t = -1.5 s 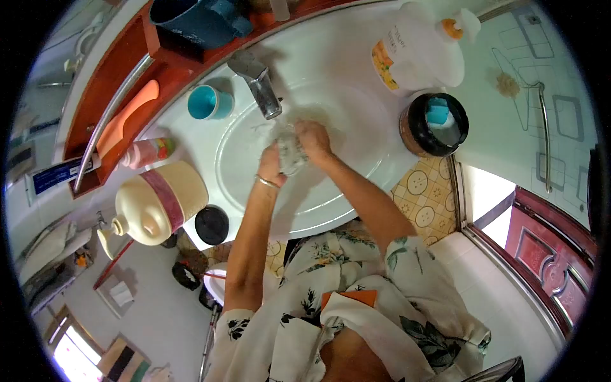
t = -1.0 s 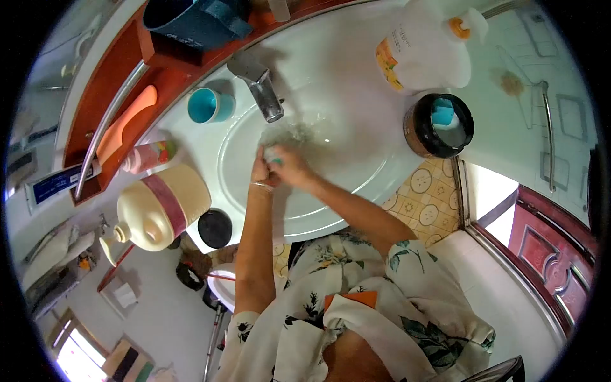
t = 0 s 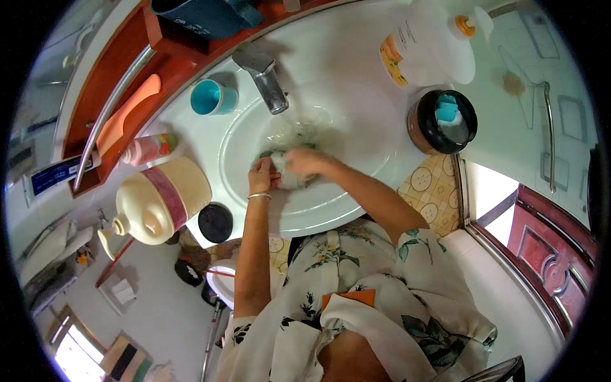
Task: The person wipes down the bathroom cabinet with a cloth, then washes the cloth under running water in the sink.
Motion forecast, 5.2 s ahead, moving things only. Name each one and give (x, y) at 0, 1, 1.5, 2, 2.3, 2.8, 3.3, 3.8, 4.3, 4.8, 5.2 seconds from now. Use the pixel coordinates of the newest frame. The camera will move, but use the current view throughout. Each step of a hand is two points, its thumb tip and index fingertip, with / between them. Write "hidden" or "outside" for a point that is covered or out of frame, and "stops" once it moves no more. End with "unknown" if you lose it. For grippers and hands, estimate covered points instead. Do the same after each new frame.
grey-white patterned cloth: (284, 169) (293, 145) (274, 168) (310, 138) (279, 144) (283, 151) (294, 160) (279, 150) (287, 166) (272, 151) (278, 174)
left hand: (270, 157)/(271, 159) (269, 138)/(278, 140) (257, 152)/(269, 139) (286, 144)/(279, 139) (273, 152)/(275, 154) (258, 149)/(268, 143) (280, 147)/(291, 139) (253, 156)/(264, 149) (275, 149)/(285, 141) (273, 163)/(278, 152) (271, 155)/(281, 145)
right hand: (291, 164)/(294, 161) (309, 124)/(311, 118) (248, 209)/(244, 196) (327, 115)/(335, 109) (303, 154)/(307, 140) (264, 193)/(264, 185) (296, 133)/(301, 137) (262, 184)/(267, 177) (283, 135)/(292, 142) (262, 186)/(266, 178) (265, 150)/(274, 153)

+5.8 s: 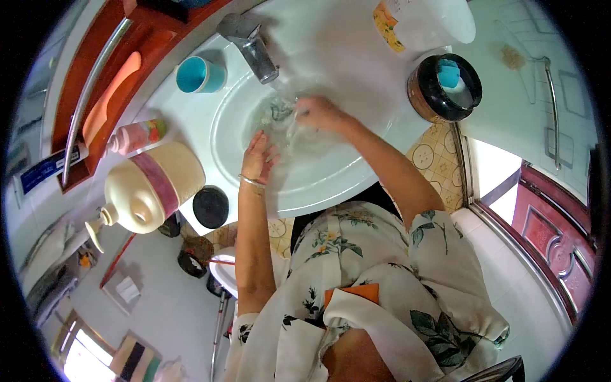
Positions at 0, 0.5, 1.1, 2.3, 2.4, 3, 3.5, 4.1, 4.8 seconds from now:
grey-white patterned cloth: (284, 117) (271, 135) (271, 154) (306, 113) (291, 124) (281, 120) (286, 111) (267, 137) (272, 140)
left hand: (264, 136)/(263, 131) (264, 138)/(257, 118) (256, 142)/(267, 135) (261, 131)/(266, 133) (263, 128)/(272, 129) (255, 124)/(269, 115) (273, 135)/(275, 126) (258, 118)/(268, 113) (253, 124)/(267, 118)
right hand: (302, 115)/(299, 113) (246, 198)/(248, 187) (296, 105)/(300, 104) (326, 98)/(330, 88) (295, 118)/(298, 107) (235, 159)/(246, 151) (312, 94)/(311, 80) (263, 170)/(257, 158) (266, 110)/(272, 115)

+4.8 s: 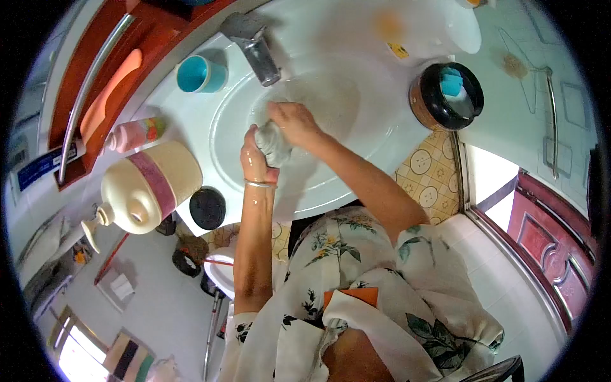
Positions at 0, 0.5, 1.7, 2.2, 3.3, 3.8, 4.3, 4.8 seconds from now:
grey-white patterned cloth: (272, 143) (289, 131) (281, 118) (263, 142) (256, 147) (290, 129) (265, 146) (281, 122)
left hand: (253, 126)/(268, 120) (259, 135)/(262, 128) (253, 139)/(256, 133) (246, 135)/(262, 129) (250, 135)/(262, 133) (253, 131)/(263, 136) (273, 140)/(267, 129) (258, 147)/(257, 143)
right hand: (267, 112)/(273, 117) (304, 136)/(292, 109) (322, 94)/(329, 83) (237, 181)/(248, 173) (236, 178)/(240, 175) (314, 101)/(322, 84) (245, 187)/(244, 176) (308, 111)/(311, 98)

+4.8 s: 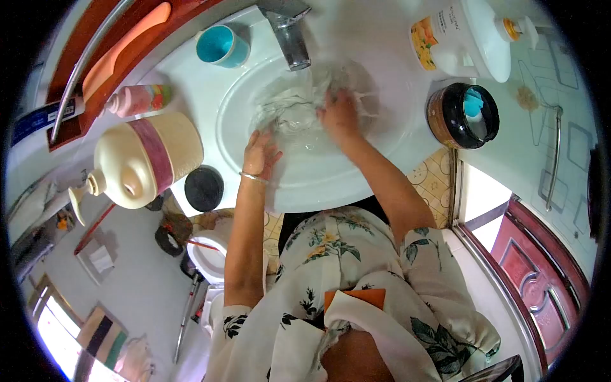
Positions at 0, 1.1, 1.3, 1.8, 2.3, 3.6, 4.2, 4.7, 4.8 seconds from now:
grey-white patterned cloth: (294, 111) (295, 113) (295, 113) (304, 126) (276, 147) (282, 158) (321, 159) (331, 148) (332, 158)
left hand: (267, 132)/(266, 128) (212, 200)/(216, 177) (182, 359)/(154, 343) (190, 228)/(161, 185) (269, 118)/(280, 117) (291, 118)/(305, 123) (311, 115)/(334, 121) (332, 153)/(312, 127) (336, 146)/(322, 125)
right hand: (322, 104)/(328, 91) (308, 31)/outside (328, 59)/(313, 25) (320, 106)/(329, 96) (250, 188)/(261, 172) (285, 161)/(293, 148) (314, 99)/(294, 100) (311, 110)/(310, 99) (318, 103)/(315, 97)

